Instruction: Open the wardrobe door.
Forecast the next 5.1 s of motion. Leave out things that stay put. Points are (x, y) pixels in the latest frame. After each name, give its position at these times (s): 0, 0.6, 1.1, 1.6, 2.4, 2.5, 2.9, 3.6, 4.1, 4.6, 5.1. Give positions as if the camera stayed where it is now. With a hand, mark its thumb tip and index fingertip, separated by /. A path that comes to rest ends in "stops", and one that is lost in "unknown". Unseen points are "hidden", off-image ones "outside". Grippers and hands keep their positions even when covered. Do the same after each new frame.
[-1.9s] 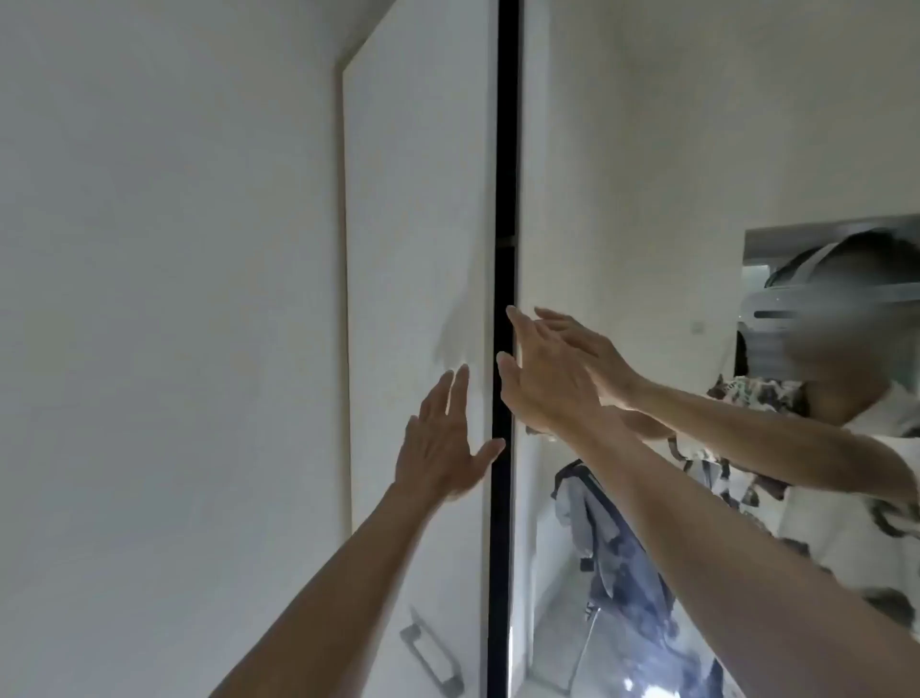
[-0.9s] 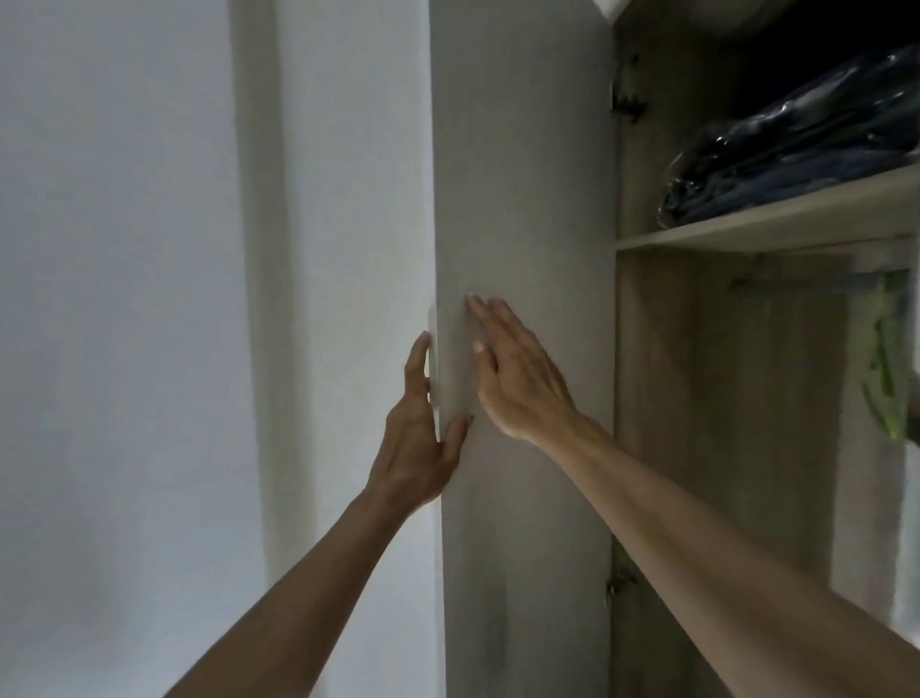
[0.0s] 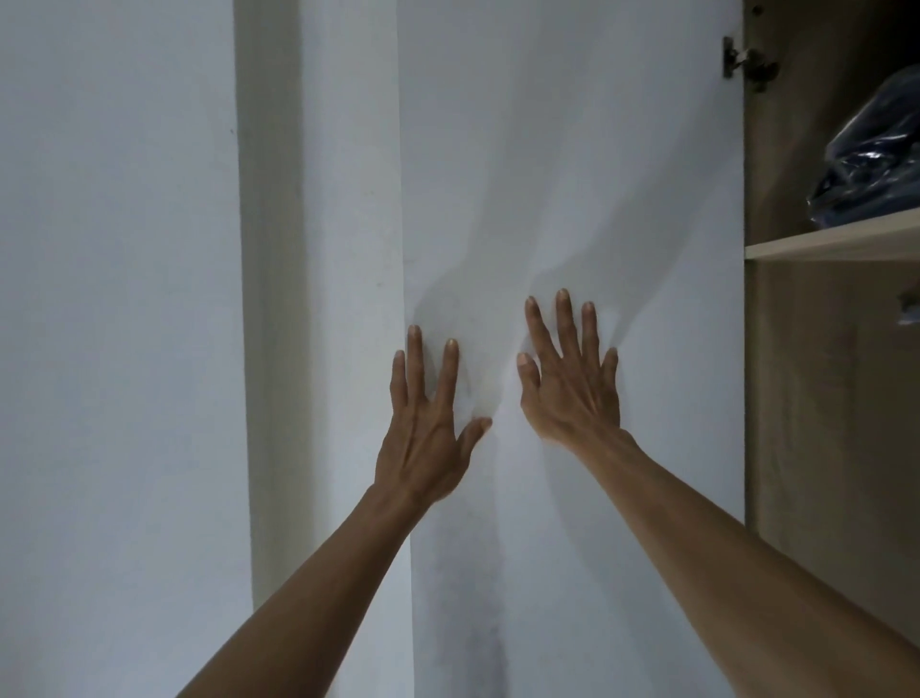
white wardrobe door: (575, 353) (579, 355) (530, 401) stops
left hand: (492, 414)/(445, 340) (483, 400)/(447, 340) (515, 387)/(492, 340) (755, 539)/(726, 466) unknown
right hand: (526, 353)/(540, 299) (533, 346)/(541, 294) (560, 335)/(568, 284) (876, 507)/(887, 443) unknown

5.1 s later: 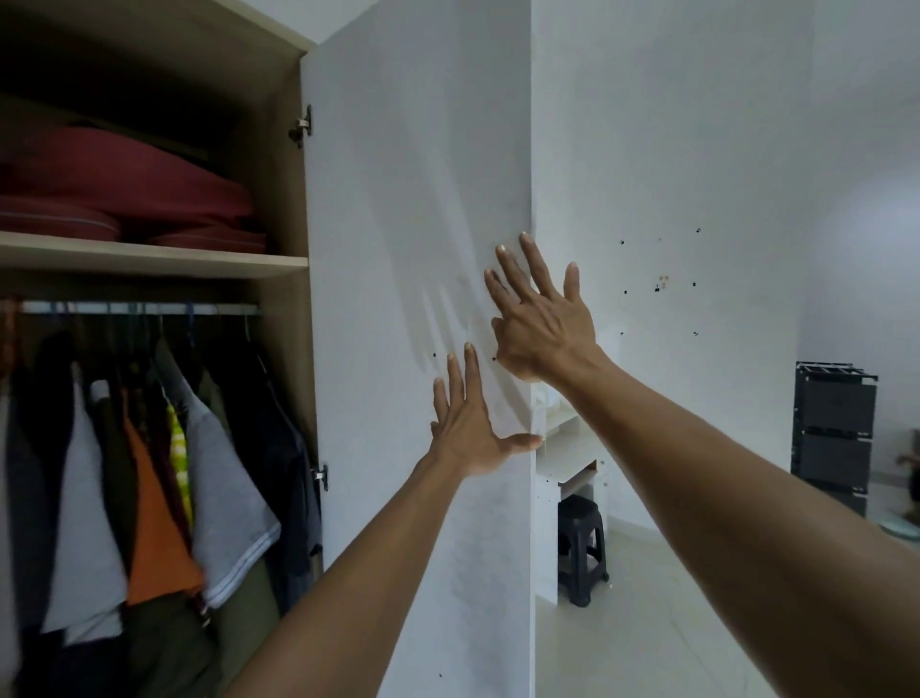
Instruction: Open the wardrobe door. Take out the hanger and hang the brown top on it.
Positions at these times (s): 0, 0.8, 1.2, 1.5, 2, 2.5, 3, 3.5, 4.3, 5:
mirrored wardrobe door: (425, 360) (361, 377) (361, 377) (361, 377) (361, 377) (361, 377) (361, 377) (361, 377) hidden hidden
left hand: (545, 438)/(466, 348) (107, 424)/(86, 386) outside outside outside outside outside outside unknown
right hand: (497, 315)/(492, 263) (159, 377)/(177, 357) outside outside outside outside outside outside/(12, 489) unknown

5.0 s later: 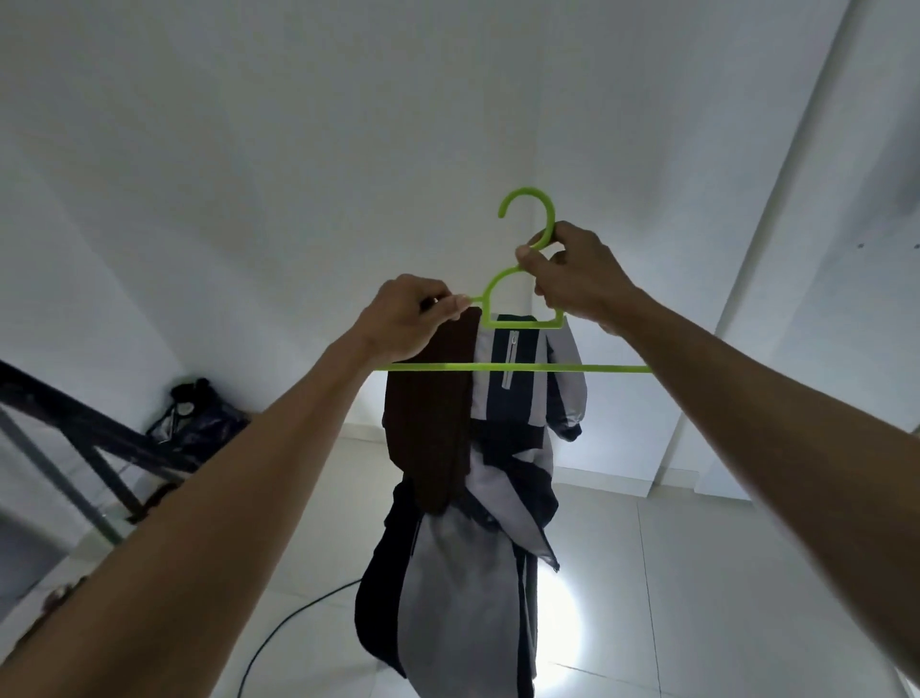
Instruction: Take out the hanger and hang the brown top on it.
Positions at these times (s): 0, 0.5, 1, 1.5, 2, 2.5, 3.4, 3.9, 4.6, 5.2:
green plastic hanger: (523, 317) (512, 302) (511, 332) (522, 328) (482, 301) (413, 312) (372, 274) (407, 241) (394, 189) (336, 196)
brown long-sleeved top: (428, 410) (428, 410) (435, 396) (439, 384) (401, 307) (341, 337) (322, 359) (328, 349) (250, 354) (301, 327)
left hand: (467, 295)/(457, 320) (456, 269)/(454, 300) (479, 300)/(455, 302) (459, 291)/(456, 296) (412, 174)/(410, 187) (317, 68)/(311, 110) (278, 209)/(274, 218) (275, 147)/(282, 157) (252, 168)/(255, 177) (264, 131)/(275, 135)
right hand: (516, 246)/(527, 250) (500, 239)/(512, 245) (499, 282)/(512, 286) (508, 278)/(522, 280) (447, 234)/(467, 223) (378, 245)/(376, 242) (301, 210)/(328, 219) (322, 151)/(368, 175) (327, 87)/(368, 123) (278, 75)/(296, 128)

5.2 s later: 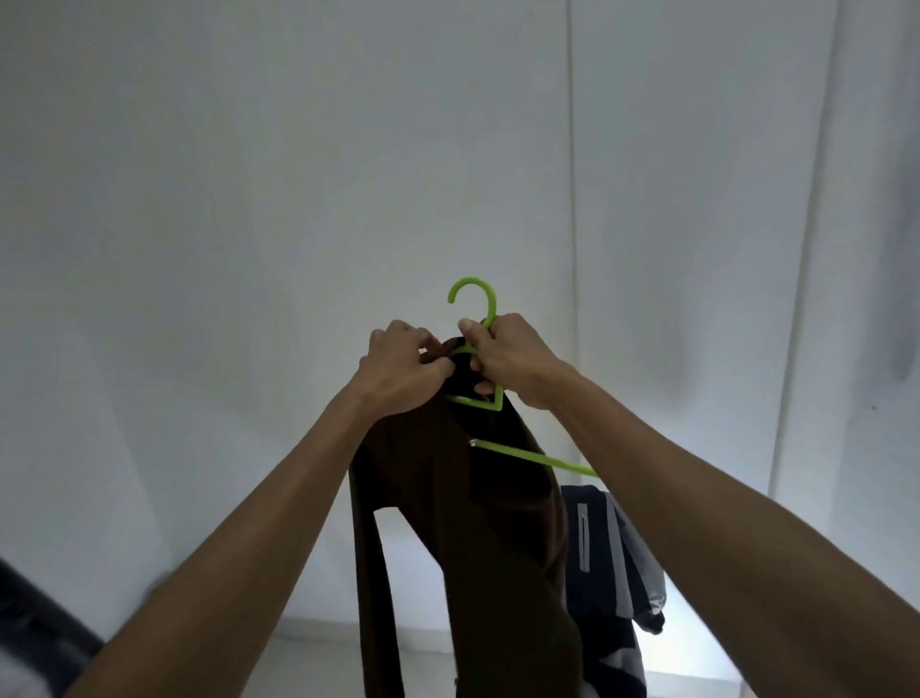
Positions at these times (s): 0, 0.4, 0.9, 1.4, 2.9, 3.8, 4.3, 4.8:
green plastic hanger: (477, 399) (486, 374) (472, 336) (390, 372) (450, 401) (479, 359) (520, 383) (538, 377)
brown long-sleeved top: (467, 533) (479, 522) (435, 509) (417, 533) (480, 538) (502, 517) (506, 525) (507, 539)
left hand: (447, 356)/(443, 356) (463, 333)/(446, 358) (447, 294)/(450, 313) (369, 323)/(373, 346) (443, 357)/(437, 379) (425, 354)/(423, 374) (437, 340)/(440, 353) (390, 373)/(376, 386)
right hand: (462, 317)/(464, 350) (467, 300)/(482, 317) (494, 409)/(490, 396) (518, 399)/(511, 404) (547, 373)/(538, 352) (535, 320)/(530, 313) (512, 254)/(496, 275) (518, 245)/(505, 266)

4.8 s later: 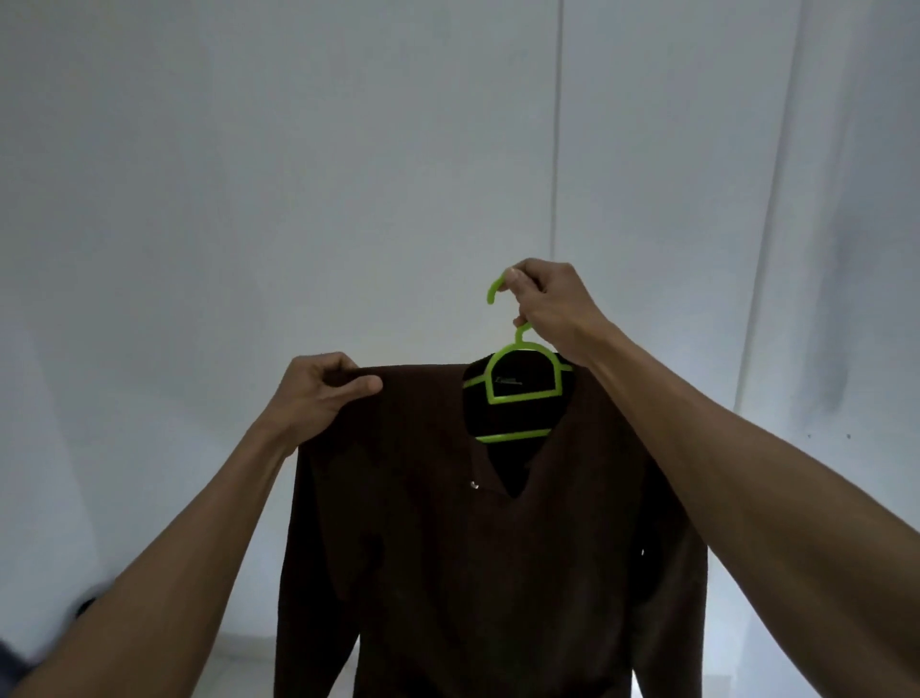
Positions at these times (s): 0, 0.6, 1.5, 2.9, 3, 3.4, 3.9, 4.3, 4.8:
green plastic hanger: (523, 391) (457, 401) (443, 378) (588, 395) (634, 401) (860, 429) outside outside outside
brown long-sleeved top: (489, 547) (456, 556) (463, 531) (550, 569) (589, 586) (801, 632) outside outside outside
left hand: (380, 380)/(364, 392) (409, 363)/(413, 377) (392, 356)/(400, 366) (510, 387)/(508, 393) (552, 389)/(549, 392) (764, 400)/(762, 405) outside outside outside
right hand: (512, 267)/(498, 285) (453, 275)/(441, 288) (490, 311)/(490, 300) (671, 405)/(674, 402) (708, 410)/(716, 413) outside outside outside outside

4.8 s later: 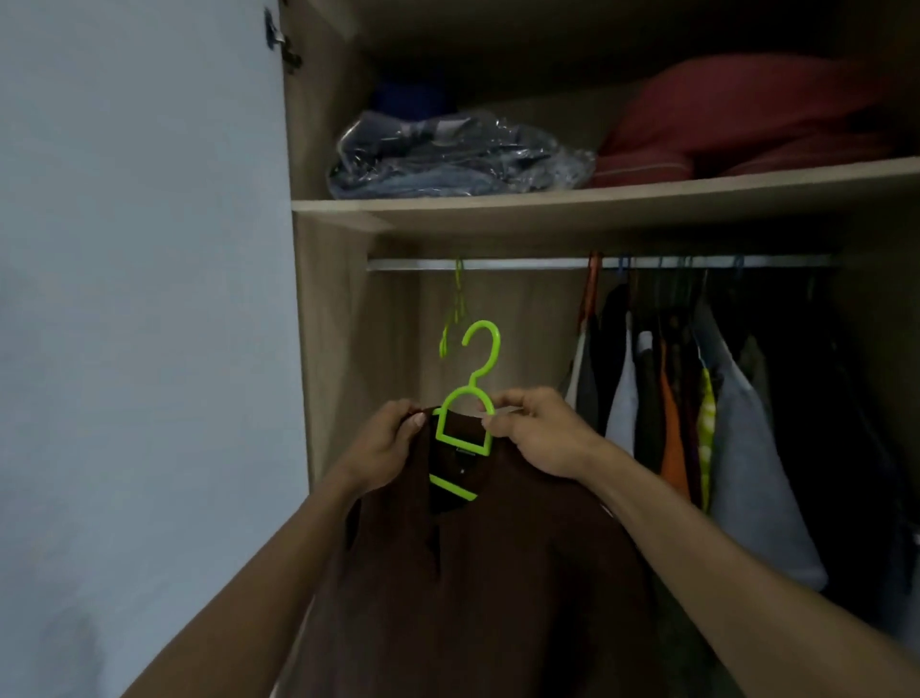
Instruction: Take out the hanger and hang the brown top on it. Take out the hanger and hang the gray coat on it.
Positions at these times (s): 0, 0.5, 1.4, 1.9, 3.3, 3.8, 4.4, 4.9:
green plastic hanger: (464, 436) (486, 390) (523, 288) (525, 274) (525, 286) (525, 286) hidden hidden
green plastic hanger: (454, 314) (454, 314) (454, 314) (454, 314) (468, 309) (461, 378) outside hidden
brown long-sleeved top: (489, 576) (502, 476) (524, 398) (528, 402) (499, 451) (499, 451) (499, 451) hidden
left hand: (423, 416)/(424, 428) (455, 383)/(461, 375) (442, 270)/(444, 257) (444, 261)/(445, 245) (444, 282)/(447, 272) (415, 363)/(396, 380) outside unknown
right hand: (482, 420)/(474, 419) (494, 370)/(489, 347) (502, 291)/(518, 280) (494, 294)/(507, 280) (477, 305)/(476, 316) (501, 366)/(511, 379) outside unknown

